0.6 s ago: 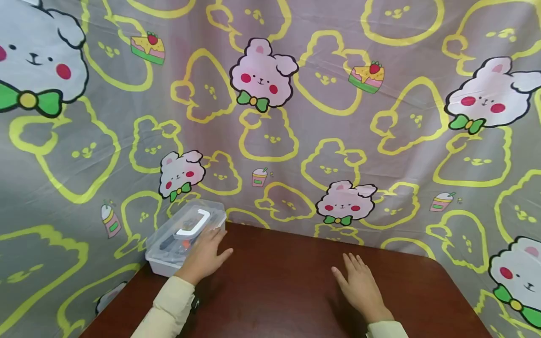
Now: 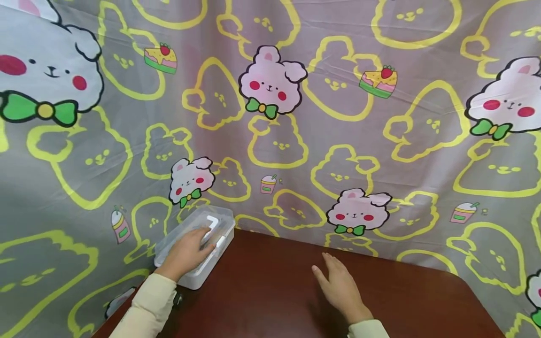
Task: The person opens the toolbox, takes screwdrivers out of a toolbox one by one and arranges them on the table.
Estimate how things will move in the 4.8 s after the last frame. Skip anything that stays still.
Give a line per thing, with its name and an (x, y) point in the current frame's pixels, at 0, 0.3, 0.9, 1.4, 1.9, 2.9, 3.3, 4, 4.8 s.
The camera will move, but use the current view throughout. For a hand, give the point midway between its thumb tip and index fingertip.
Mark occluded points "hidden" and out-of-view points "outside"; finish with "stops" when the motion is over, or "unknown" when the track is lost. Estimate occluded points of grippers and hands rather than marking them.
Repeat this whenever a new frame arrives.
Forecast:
white toolbox with clear lid: (195, 246) (195, 246) (195, 246) (195, 246) (199, 246) (198, 245) (199, 246) (204, 252) (213, 258)
left hand: (212, 238) (201, 235) (186, 234) (184, 231) (188, 228) (189, 228) (189, 229) (193, 234) (203, 244)
right hand: (317, 261) (288, 261) (253, 259) (235, 256) (222, 253) (195, 258) (198, 262) (208, 269) (223, 277)

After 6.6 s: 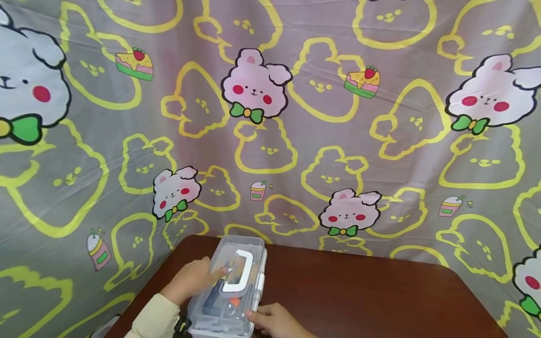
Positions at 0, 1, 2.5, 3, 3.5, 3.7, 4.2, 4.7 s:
white toolbox with clear lid: (230, 288) (242, 292) (253, 296) stops
left hand: (217, 271) (230, 280) (241, 285) (239, 286) (257, 282) (270, 301) outside outside
right hand: (245, 318) (263, 328) (277, 333) (284, 320) (292, 296) (290, 295) (286, 292) (284, 293)

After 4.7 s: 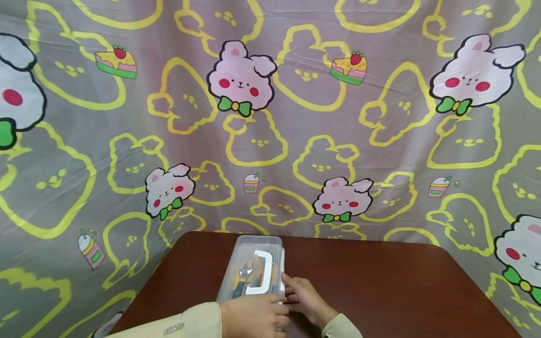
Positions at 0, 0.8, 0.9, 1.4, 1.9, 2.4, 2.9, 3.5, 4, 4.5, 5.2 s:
right hand: (281, 282) (280, 281) (281, 280) (281, 280) (282, 282) (284, 282) (282, 280) (285, 281) (287, 283) (290, 291) (287, 297)

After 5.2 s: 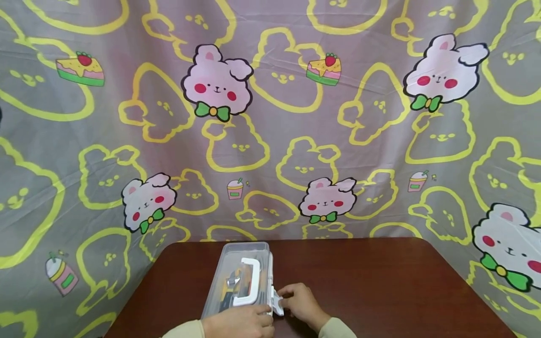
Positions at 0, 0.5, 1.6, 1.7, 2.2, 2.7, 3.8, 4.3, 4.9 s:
left hand: outside outside (265, 334) (264, 333) (259, 329) (252, 327) (236, 329) (249, 329) (253, 330)

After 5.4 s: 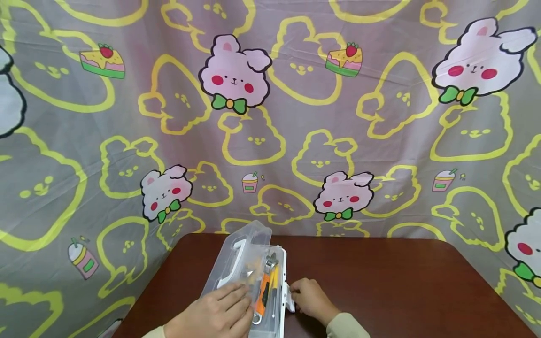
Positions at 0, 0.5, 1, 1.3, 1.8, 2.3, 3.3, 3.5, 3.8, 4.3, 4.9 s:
white toolbox with clear lid: (245, 285) (244, 285) (234, 286) (228, 287) stops
left hand: (252, 316) (215, 306) (182, 295) (163, 293) (153, 298) (147, 310) (150, 318) (152, 320) (152, 324) (156, 324) (159, 304)

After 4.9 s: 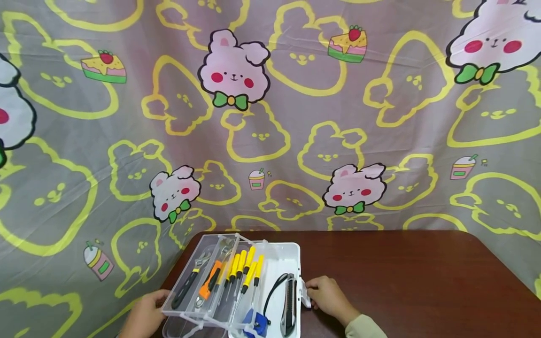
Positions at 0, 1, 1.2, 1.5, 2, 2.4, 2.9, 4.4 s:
left hand: (172, 302) (185, 262) (186, 264) stops
right hand: (305, 292) (305, 293) (305, 293) (304, 292) (304, 290) (302, 291) (299, 271) (257, 248)

